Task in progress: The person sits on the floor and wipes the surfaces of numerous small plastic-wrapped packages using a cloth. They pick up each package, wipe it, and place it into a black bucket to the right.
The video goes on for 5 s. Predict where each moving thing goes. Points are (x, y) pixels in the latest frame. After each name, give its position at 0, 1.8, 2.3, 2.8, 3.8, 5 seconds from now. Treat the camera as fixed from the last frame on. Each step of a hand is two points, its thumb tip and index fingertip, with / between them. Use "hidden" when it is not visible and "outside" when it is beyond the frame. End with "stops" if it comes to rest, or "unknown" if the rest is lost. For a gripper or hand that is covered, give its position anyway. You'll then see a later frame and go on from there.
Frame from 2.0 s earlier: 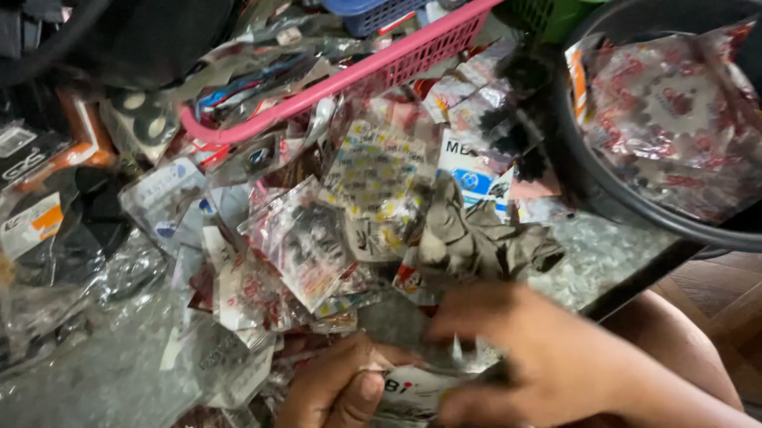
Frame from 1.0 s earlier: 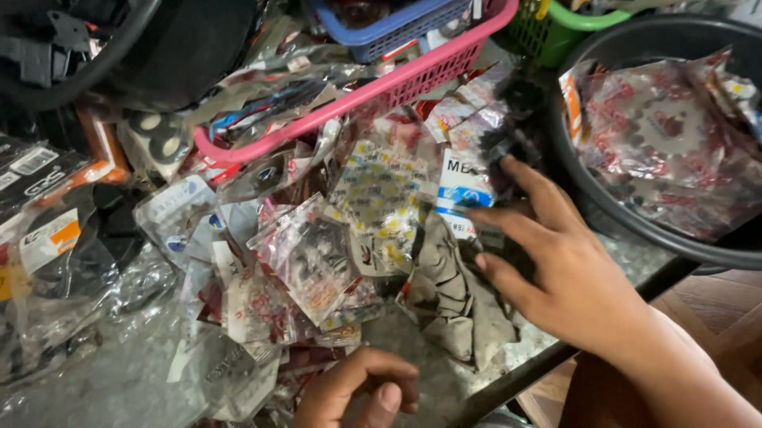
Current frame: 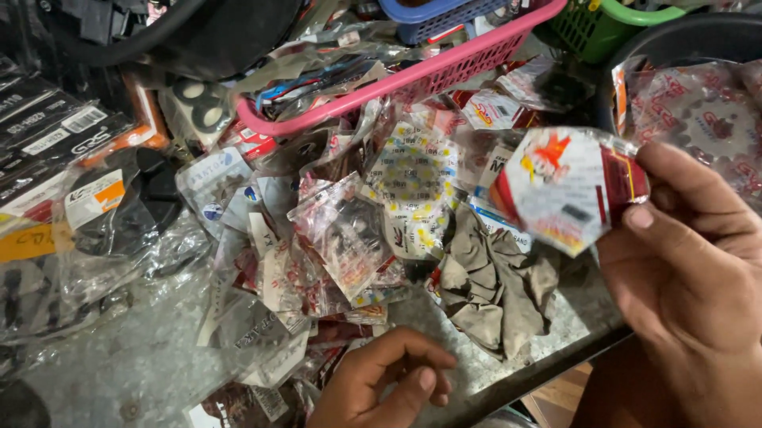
grey-beige wiping cloth: (494, 285) (462, 352) (441, 361) (493, 302) (537, 274) (537, 274)
red and white GRS sprocket packet: (566, 188) (408, 317) (438, 341) (471, 367) outside (683, 105)
left hand: (431, 377)/(447, 368) (426, 399)/(415, 316) unknown
right hand: (637, 223)/(649, 155) (503, 420)/(469, 370) (468, 383)/(463, 361) (517, 313)/(517, 292) (756, 207)/outside (525, 190)/(510, 129)

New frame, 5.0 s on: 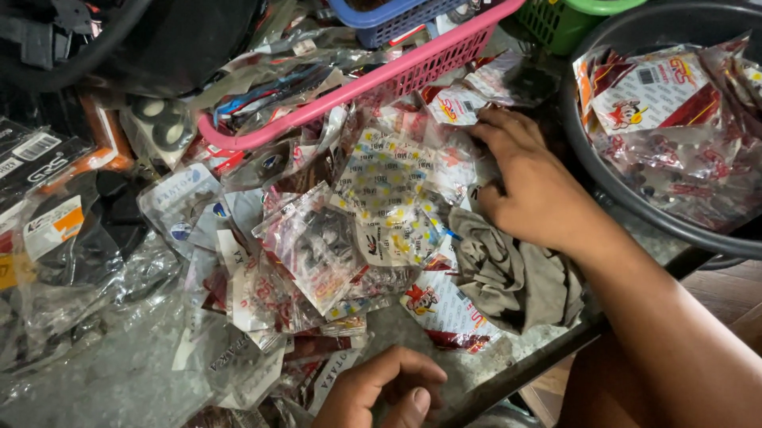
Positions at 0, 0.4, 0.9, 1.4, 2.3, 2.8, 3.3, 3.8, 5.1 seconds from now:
grey-beige wiping cloth: (512, 273) (512, 273) (455, 256) (440, 286) (385, 390) (385, 390) (385, 390) (385, 390) (432, 323)
red and white GRS sprocket packet: (458, 106) (458, 106) (402, 225) (399, 290) (422, 275) (396, 299) (406, 302) (391, 291) (469, 389)
clear red-printed sprocket bag: hidden hidden hidden hidden (333, 301) (319, 332) (325, 312) (317, 308) hidden
left hand: (423, 397)/(435, 384) (422, 403)/(440, 390) (396, 384)/(401, 308) (366, 343)/(378, 319) (369, 364)/(365, 297) (365, 355)/(366, 299) (383, 373)/(384, 319) (372, 362)/(356, 303) (424, 427)/(440, 372)
right hand: (493, 191)/(474, 130) (486, 171)/(478, 136) (443, 281)/(430, 280) (442, 362)/(425, 352) (435, 309)/(445, 232) (408, 344)/(424, 266) (422, 337)/(431, 261) (462, 345)/(461, 279) (462, 290)/(438, 241)

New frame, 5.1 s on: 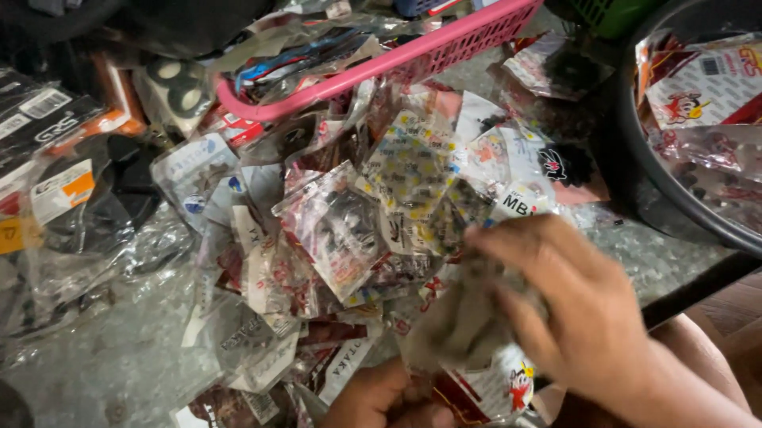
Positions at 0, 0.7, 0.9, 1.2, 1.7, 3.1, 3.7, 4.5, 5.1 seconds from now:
grey-beige wiping cloth: (470, 315) (532, 224) (532, 224) (532, 224) (532, 224) (364, 355) (374, 316) (442, 258) (442, 258)
red and white GRS sprocket packet: (491, 383) (474, 329) (505, 291) hidden hidden hidden hidden hidden hidden
clear red-printed sprocket bag: hidden (397, 298) (399, 294) (430, 326) (422, 362) (408, 292) (413, 272) (428, 356) (579, 259)
left hand: (445, 418)/(462, 364) (415, 381)/(430, 333) (401, 366)/(409, 311) (383, 349)/(402, 323) (394, 400)/(377, 283) (368, 344)/(366, 288) (382, 372)/(387, 314) (380, 380)/(383, 300) (411, 370)/(421, 308)
right hand: (497, 282)/(477, 228) (507, 325)/(514, 312) (575, 275)/(559, 266) outside (455, 395)/(438, 289) (418, 417)/(393, 381) (433, 390)/(395, 335) (530, 343)/(488, 293) (678, 250)/(681, 160)

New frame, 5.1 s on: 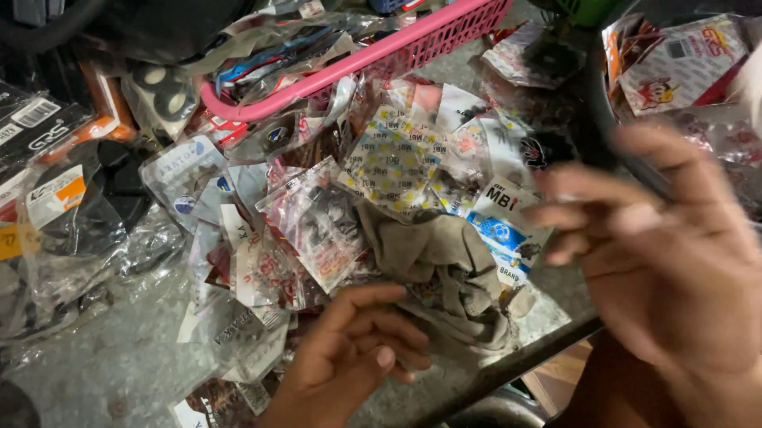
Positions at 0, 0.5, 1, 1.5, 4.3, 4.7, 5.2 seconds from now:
grey-beige wiping cloth: (446, 271) (400, 292) (431, 374) (433, 406) hidden hidden hidden
clear red-printed sprocket bag: (544, 235) (691, 126) stops
red and white GRS sprocket packet: hidden hidden (453, 294) (453, 294) (377, 287) (365, 288) (370, 322)
blue and white MBI packet: (506, 226) (506, 226) (506, 226) (462, 229) (492, 115) stops
left hand: (391, 352)/(400, 294) (372, 349)/(387, 316) (376, 387)/(413, 373) (416, 408)/(448, 374) unknown
right hand: (626, 220)/(627, 134) (433, 333)/(416, 314) (534, 288)/(521, 245) (501, 263)/(467, 226) (306, 338)/(279, 329) (340, 352)/(316, 322) (379, 383)/(341, 277)

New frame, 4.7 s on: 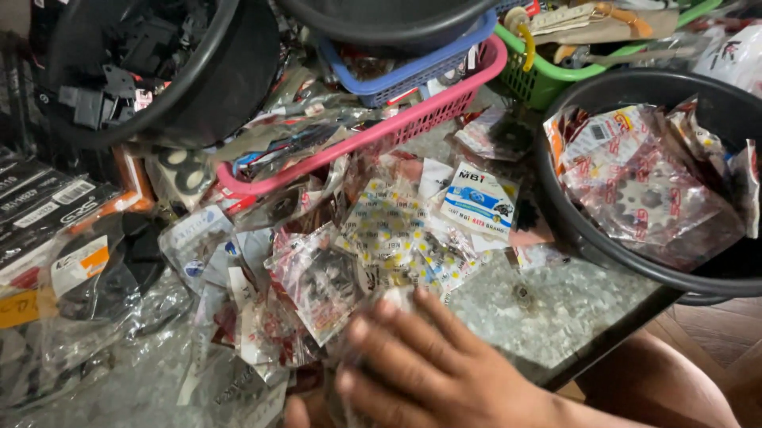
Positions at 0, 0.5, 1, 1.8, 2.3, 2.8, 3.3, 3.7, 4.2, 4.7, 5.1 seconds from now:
grey-beige wiping cloth: hidden hidden (395, 416) (424, 397) (397, 392) (429, 396) (405, 380) (436, 408) (440, 404) (457, 408) (470, 411)
red and white GRS sprocket packet: (375, 345) (380, 378) (488, 301) (606, 189) stops
blue and white MBI packet: (479, 200) (479, 200) (479, 200) (478, 195) (430, 325) (408, 363) (416, 374) (402, 360) (411, 357) (415, 362) (411, 370)
right hand: (354, 407)/(337, 377) outside/(357, 335) (506, 350)/(461, 271) (474, 293)/(471, 237) (464, 393)/(444, 372) (480, 367)/(459, 340) (460, 389)/(431, 345) (462, 394)/(432, 351) (467, 370)/(446, 328) (469, 361)/(450, 344) (466, 363)/(442, 348)

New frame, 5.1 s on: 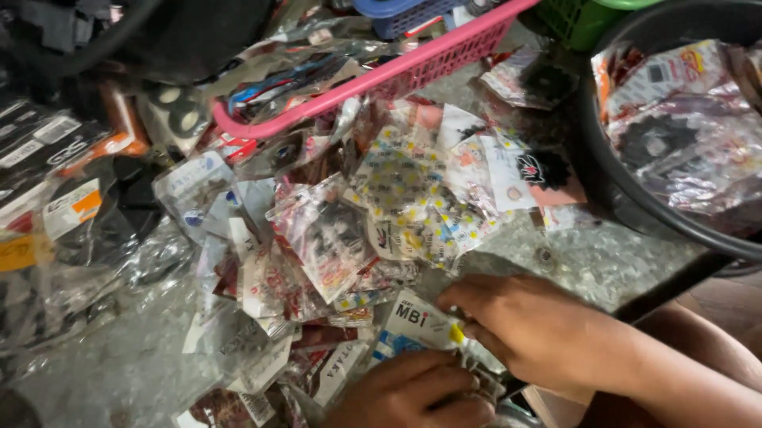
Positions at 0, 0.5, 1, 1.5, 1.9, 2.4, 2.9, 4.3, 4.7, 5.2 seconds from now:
grey-beige wiping cloth: (479, 380) (464, 383) (467, 366) (457, 361) (460, 368) (452, 369) (444, 381) (476, 390) (470, 404) hidden
blue and white MBI packet: (417, 335) (405, 339) (761, 106) (715, 166) stops
red and white GRS packet with mascot: hidden hidden hidden hidden hidden (488, 183) (470, 255) (444, 335) (452, 330) (443, 334)
left hand: (466, 416)/(479, 403) (464, 416)/(464, 392) (450, 383)/(453, 380) (445, 374)/(444, 372) (439, 381)/(451, 367) (444, 395)/(448, 372) (459, 396)/(437, 372) (450, 427)/(474, 413) outside/(466, 421) (443, 401)/(462, 383)
right hand: (476, 331)/(451, 313) (462, 329)/(451, 325) outside (481, 238)/(471, 164) (495, 187)/(469, 142) (529, 176)/(515, 161) (499, 221)/(493, 214) (460, 312)/(445, 307) (472, 294)/(455, 281) (472, 326)/(434, 303)

